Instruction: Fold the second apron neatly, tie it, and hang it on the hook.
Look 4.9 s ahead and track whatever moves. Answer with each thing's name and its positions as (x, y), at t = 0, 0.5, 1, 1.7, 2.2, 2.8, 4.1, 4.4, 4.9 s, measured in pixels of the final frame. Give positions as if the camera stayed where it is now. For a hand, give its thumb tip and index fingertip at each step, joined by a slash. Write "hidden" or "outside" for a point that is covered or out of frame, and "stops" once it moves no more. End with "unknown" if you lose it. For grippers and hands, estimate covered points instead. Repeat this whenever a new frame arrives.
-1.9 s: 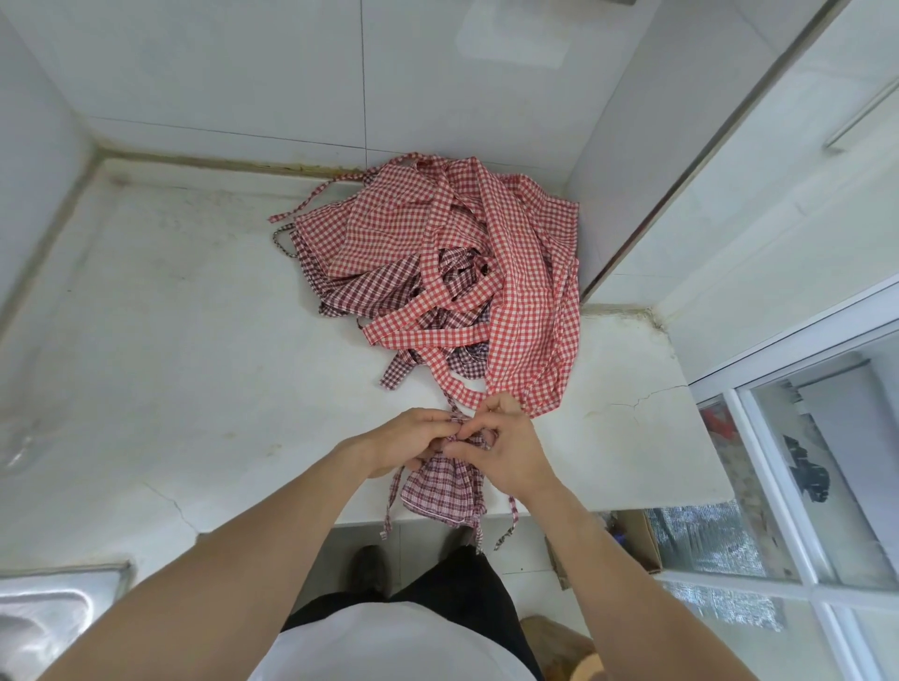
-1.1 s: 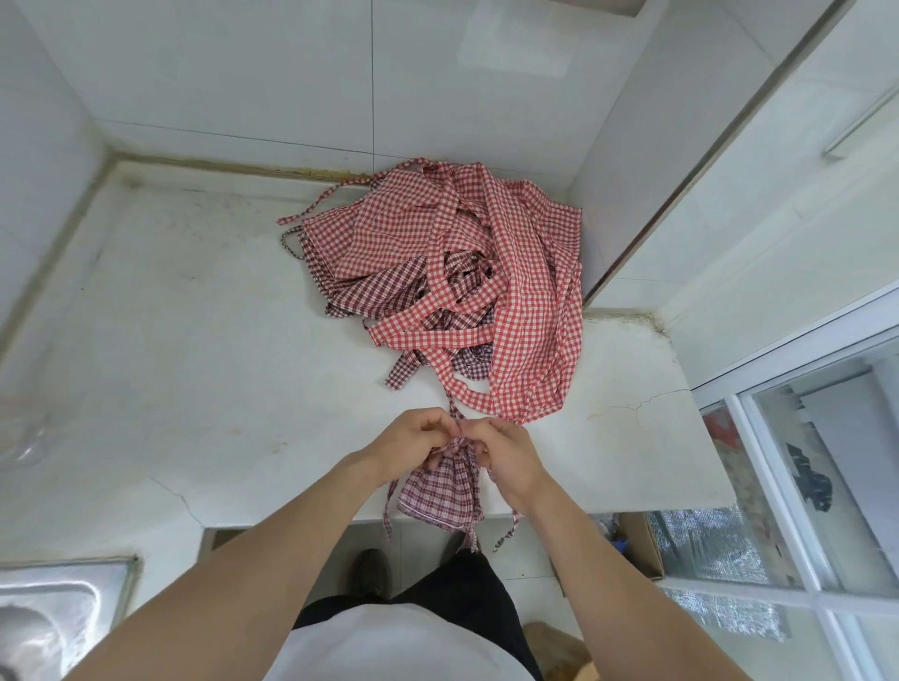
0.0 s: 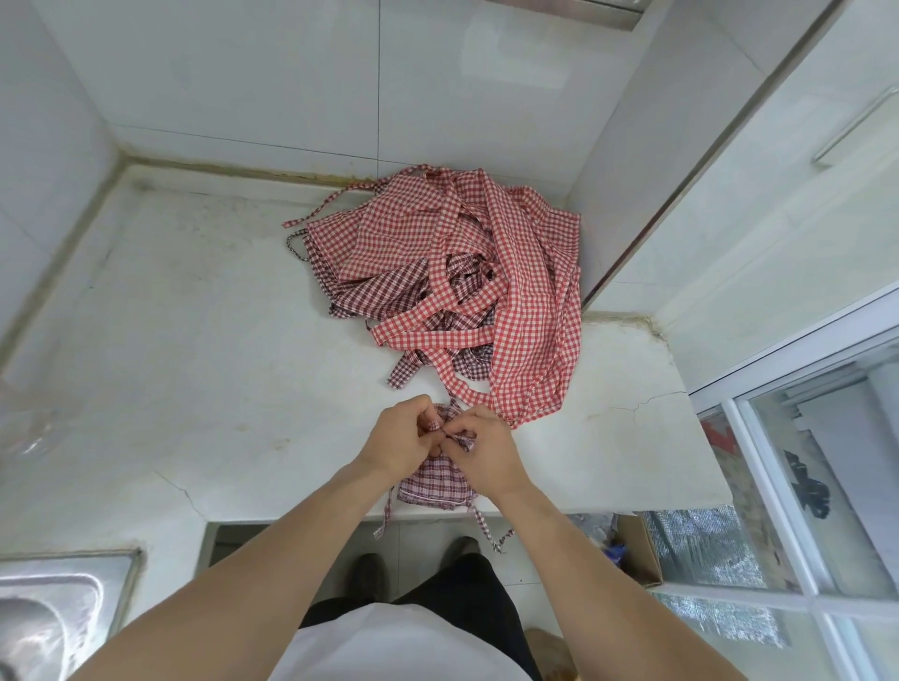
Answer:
small maroon plaid apron bundle: (437, 470) (433, 468) (430, 468) (431, 464) (428, 455) (428, 441) (427, 408) (422, 404) (455, 401)
left hand: (437, 434)/(436, 430) (432, 423)/(432, 422) (443, 411)/(434, 428) (439, 403)/(422, 410) (408, 390)/(396, 396) (392, 389)/(383, 391) (374, 358)/(379, 367) (368, 364)/(371, 356) (432, 306)/(434, 322)
right hand: (439, 437)/(438, 431) (444, 433)/(440, 429) (433, 440)/(440, 432) (444, 447)/(450, 447) (452, 452)/(445, 456) (474, 425)/(480, 468) (479, 381)/(494, 400) (467, 375)/(488, 402) (522, 351)/(542, 383)

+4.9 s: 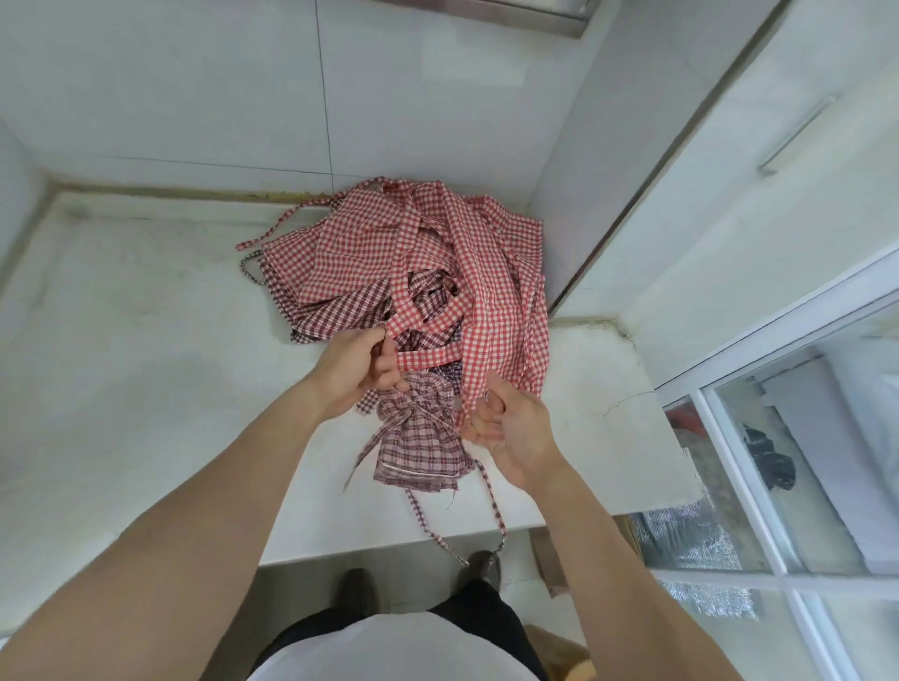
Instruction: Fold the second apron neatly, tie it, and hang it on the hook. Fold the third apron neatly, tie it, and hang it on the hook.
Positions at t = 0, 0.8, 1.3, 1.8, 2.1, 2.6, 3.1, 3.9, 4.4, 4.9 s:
small maroon plaid apron bundle: (420, 435) outside outside hidden hidden outside outside hidden hidden hidden
red gingham apron with lace trim: (464, 274) (464, 274) (464, 274) (464, 274) (464, 274) (464, 274) (464, 274) (464, 274) (470, 301) (464, 294)
left hand: (392, 335)/(395, 353) outside outside outside outside outside outside outside (476, 300)/(468, 289) (455, 419)/(445, 388)
right hand: (487, 377)/(507, 412) outside outside outside outside outside outside outside (492, 306)/(498, 290) (475, 408)/(496, 368)

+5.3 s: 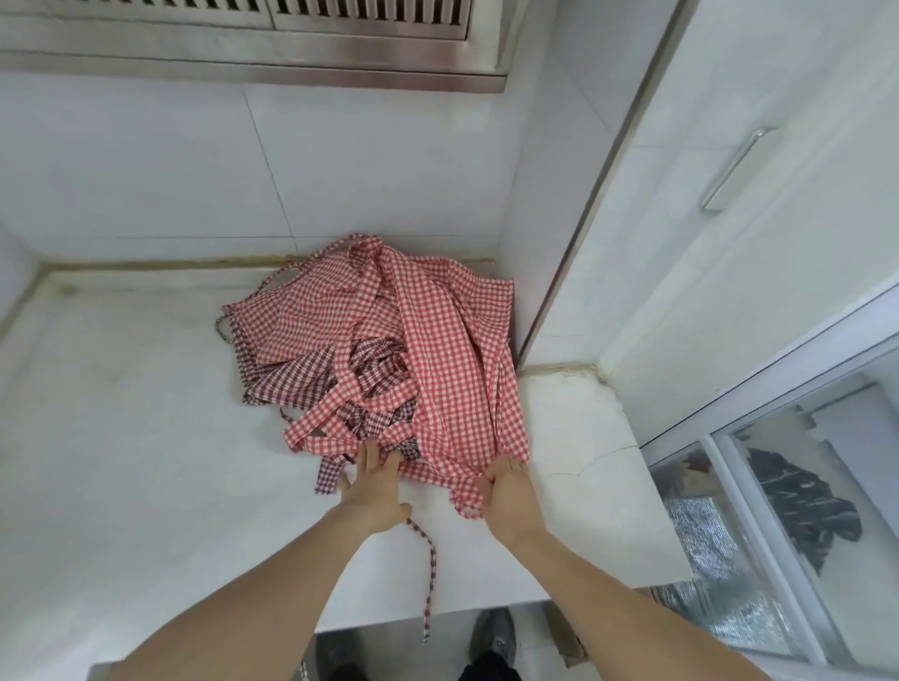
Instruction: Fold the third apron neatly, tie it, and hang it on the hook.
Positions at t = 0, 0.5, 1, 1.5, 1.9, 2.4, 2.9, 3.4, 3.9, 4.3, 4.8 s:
red gingham apron with lace trim: (421, 358) (420, 340) (447, 229) (446, 223) (457, 238) (463, 132) (457, 274) (483, 320) (488, 329) (502, 304) (492, 310)
left hand: (410, 505)/(397, 452) (387, 375)/(389, 391) (348, 233)/(312, 209) (431, 180)/(424, 163) (115, 56)/(132, 72) outside (204, 96)/(178, 80) (494, 64)/(485, 36) (455, 306)/(441, 289) (345, 132)/(368, 149) outside
right hand: (486, 477)/(488, 484) (439, 378)/(461, 347) (584, 2)/(557, 28) outside (700, 6)/outside outside (683, 158)/(697, 119) (409, 175)/(401, 143) (509, 35)/(470, 121) (563, 136)/(553, 157) (509, 89)/(507, 45)

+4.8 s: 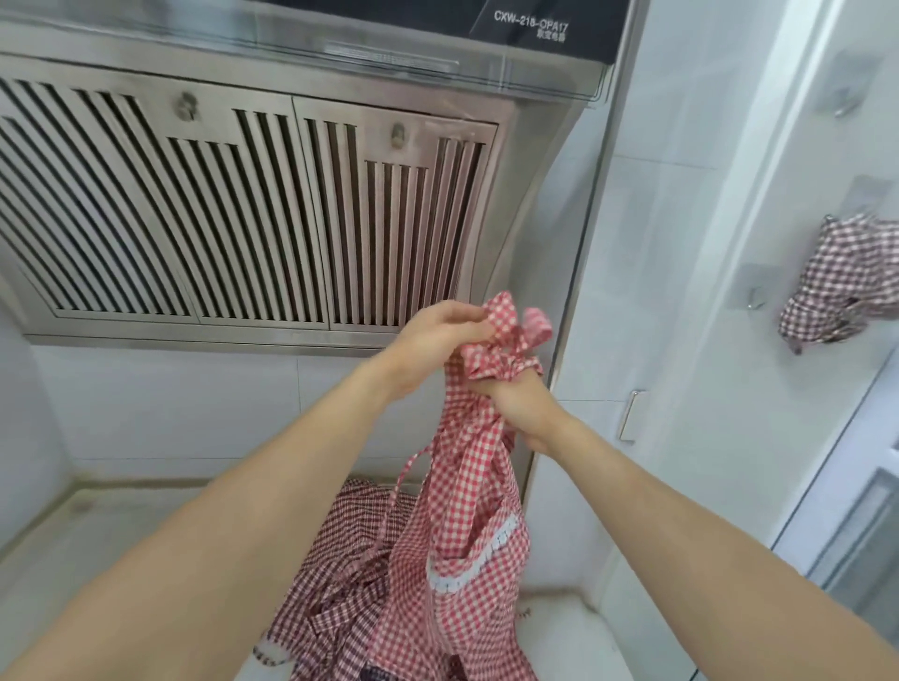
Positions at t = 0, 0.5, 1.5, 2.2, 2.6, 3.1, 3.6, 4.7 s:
red gingham apron with lace trim: (466, 520) (487, 514) (430, 493) (391, 639) (369, 625) (348, 628) (334, 642) (321, 451)
left hand: (492, 334)/(482, 323) (485, 476)/(489, 468) (455, 429)/(454, 411) (340, 678)/(318, 604) outside (242, 663)/outside (228, 588)/(208, 592) (112, 349)/(104, 356)
right hand: (466, 376)/(464, 354) (519, 349)/(503, 350) (614, 387)/(593, 371) (543, 636)/(542, 638) outside/(413, 610) (412, 655)/(439, 666) (489, 602)/(502, 587) (552, 370)/(549, 372)

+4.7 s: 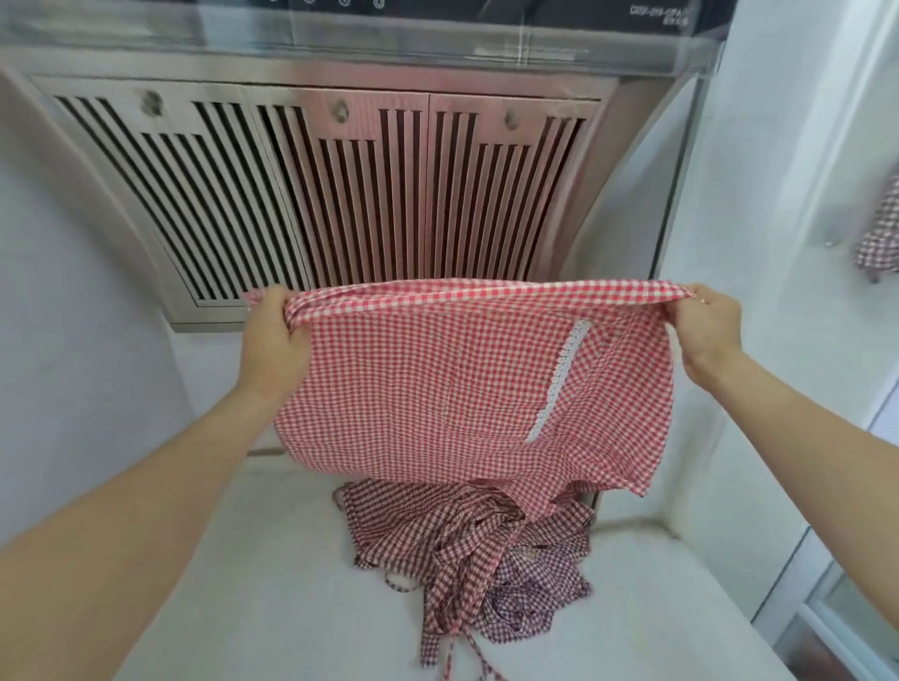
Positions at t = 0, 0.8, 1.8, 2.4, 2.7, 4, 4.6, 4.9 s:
red gingham apron with lace trim: (478, 386) (485, 641) (450, 576) (464, 594) (467, 606) (441, 609) (444, 606) (437, 621)
left hand: (310, 314)/(308, 319) outside (346, 605)/(283, 601) outside/(311, 679) (344, 653)/(302, 666) (326, 583)/(284, 594) (299, 636)/(281, 665) outside
right hand: (659, 310)/(660, 310) outside (524, 619)/(529, 570) (571, 662)/(567, 651) (513, 624)/(532, 618) (448, 499)/(465, 498) (451, 485)/(471, 495) (450, 515)/(472, 519)

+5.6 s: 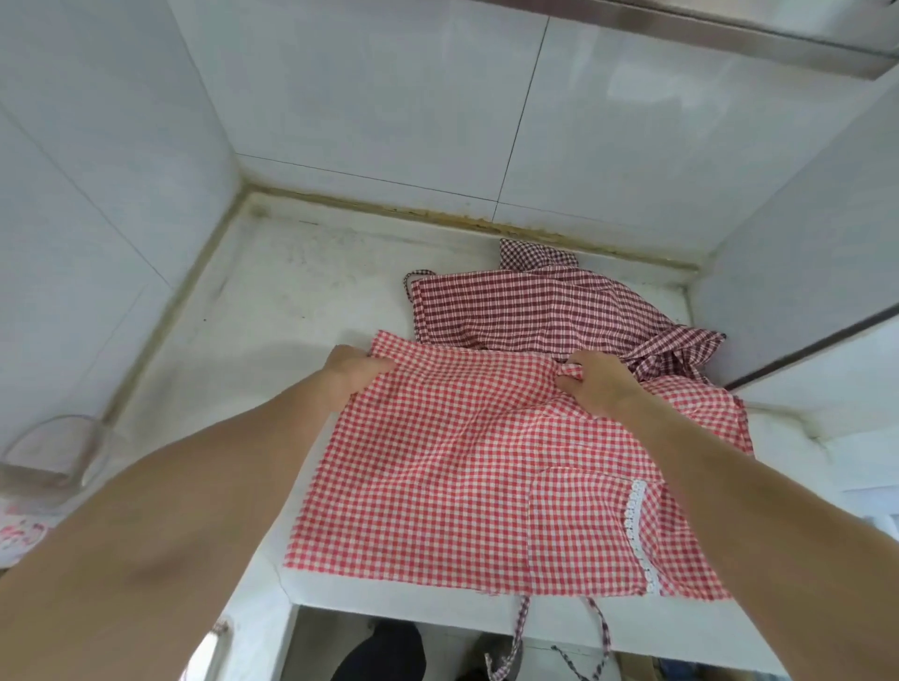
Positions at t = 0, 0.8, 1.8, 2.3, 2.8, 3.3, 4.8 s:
red gingham apron with lace trim: (520, 477) (510, 459) (558, 482) (601, 483) (619, 482) (619, 486) (608, 493)
left hand: (399, 361)/(383, 367) (370, 320)/(367, 331) (610, 378)/(595, 372) (657, 380)/(608, 362) (664, 389)/(666, 372) (659, 395)/(682, 374) (694, 410)/(688, 387)
right hand: (557, 378)/(568, 369) (560, 356)/(572, 356) (614, 386)/(621, 376) (657, 401)/(660, 389) (683, 395)/(699, 384) (685, 361)/(671, 402) (743, 354)/(751, 351)

